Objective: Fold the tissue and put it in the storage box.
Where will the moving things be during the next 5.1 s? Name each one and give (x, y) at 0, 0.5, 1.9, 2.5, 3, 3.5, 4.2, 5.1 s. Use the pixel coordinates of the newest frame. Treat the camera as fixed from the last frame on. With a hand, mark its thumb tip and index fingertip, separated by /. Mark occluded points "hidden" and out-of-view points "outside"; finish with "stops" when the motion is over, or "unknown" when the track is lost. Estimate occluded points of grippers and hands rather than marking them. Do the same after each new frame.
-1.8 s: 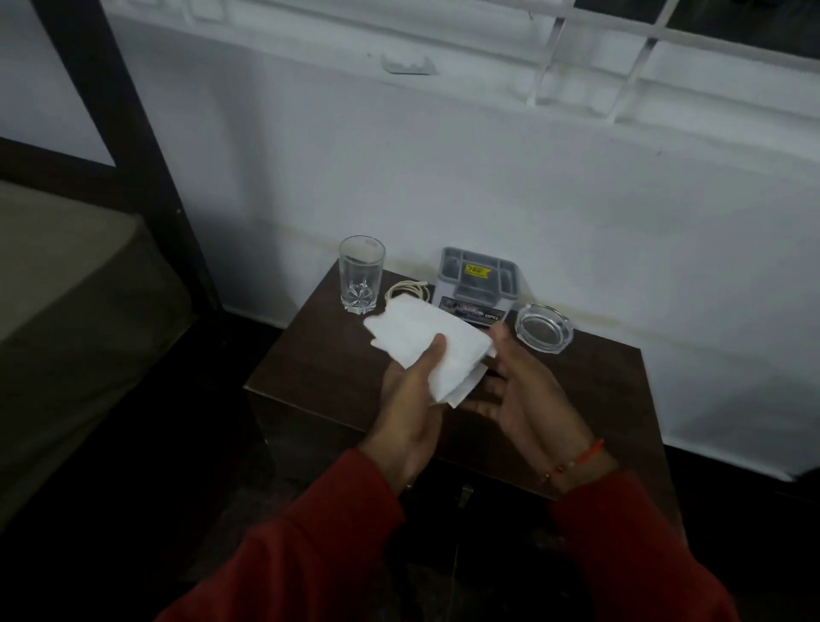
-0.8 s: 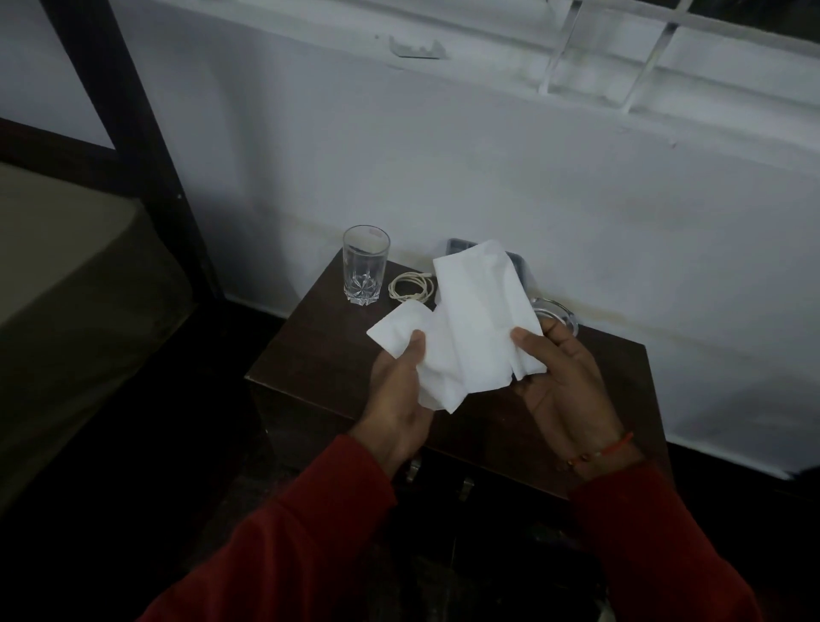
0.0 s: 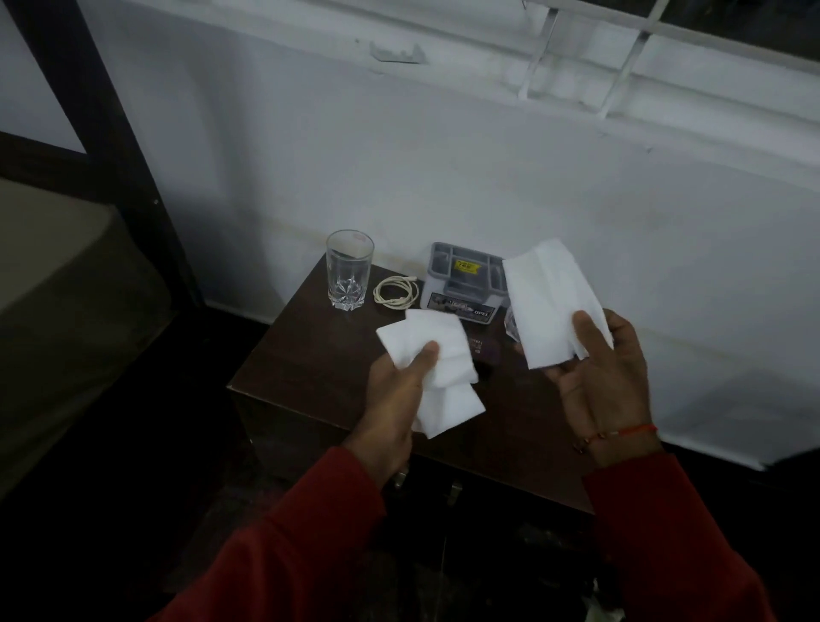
white paper tissue: (553, 303) (535, 258) (503, 263) stops
white paper tissue: (442, 346) (433, 352) (443, 346) (459, 362) (431, 335) (474, 225) (480, 247) (471, 242)
white paper tissue: (448, 405) (439, 409) (445, 402) (440, 421) (432, 392) (425, 378) (439, 388) (434, 347)
left hand: (436, 346)/(431, 346) (425, 347)/(422, 346) (412, 323)/(436, 337) (414, 322)/(449, 341) (404, 326)/(425, 326) (403, 340)/(435, 349) (419, 347)/(441, 353) (416, 324)/(420, 323)
right hand: (576, 316)/(582, 312) (546, 261)/(562, 234) (447, 315)/(443, 337) (461, 328)/(455, 317) (456, 334)/(453, 322) (493, 210)/(486, 205) (484, 228)/(474, 234) (453, 351)/(444, 351)

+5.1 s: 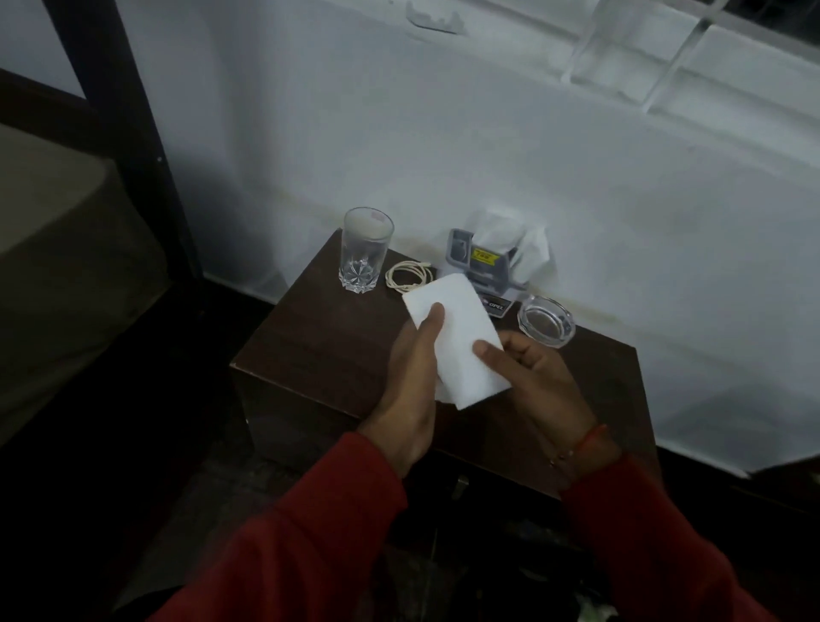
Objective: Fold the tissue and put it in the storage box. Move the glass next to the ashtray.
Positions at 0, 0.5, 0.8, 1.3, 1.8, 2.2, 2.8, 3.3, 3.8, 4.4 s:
white paper tissue: (459, 339) (482, 353) (460, 318) (504, 322) (529, 336) (505, 354) (468, 352) (483, 340) (500, 222) (474, 242)
left hand: (442, 313)/(443, 312) (471, 321)/(486, 351) (461, 324)/(466, 318) (501, 355)/(491, 338) (502, 365)/(509, 379) (491, 334)/(485, 327) (454, 324)/(448, 313) (452, 332)/(448, 321) (443, 333)/(442, 332) (437, 324)/(439, 325)
right hand: (479, 344)/(470, 343) (498, 341)/(487, 333) (496, 343)/(498, 311) (532, 323)/(522, 306) (559, 317)/(562, 300) (522, 327)/(535, 304) (484, 367)/(481, 344) (507, 345)/(504, 332) (517, 212)/(526, 200) (475, 228)/(484, 206)

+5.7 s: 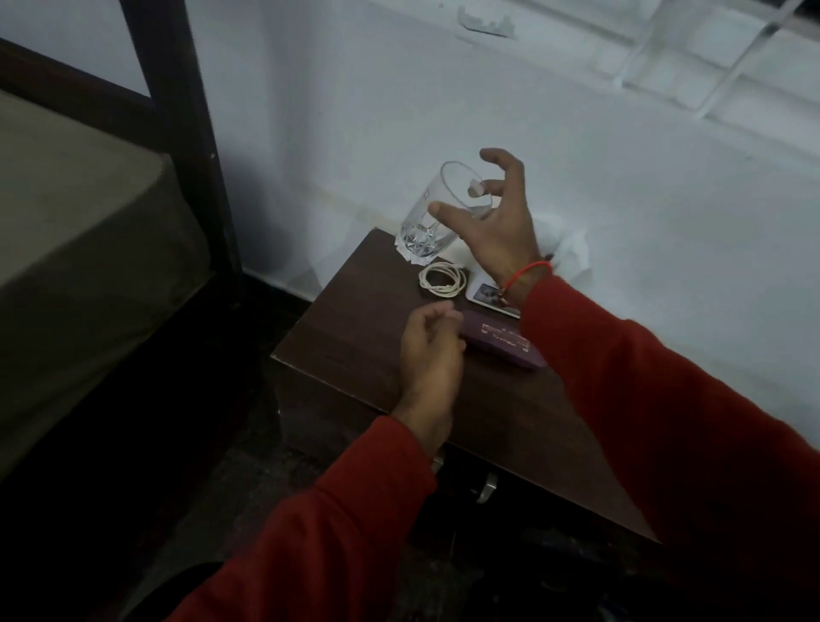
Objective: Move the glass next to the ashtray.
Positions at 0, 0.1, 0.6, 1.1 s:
clear drinking glass: (439, 213) (474, 219) (678, 289) (607, 310)
left hand: (456, 311)/(452, 299) (457, 304)/(455, 289) (491, 335)/(490, 316) (507, 343)/(505, 327)
right hand: (432, 210)/(480, 159) (468, 210)/(521, 156) (669, 270)/(747, 243) (594, 302)/(657, 272)

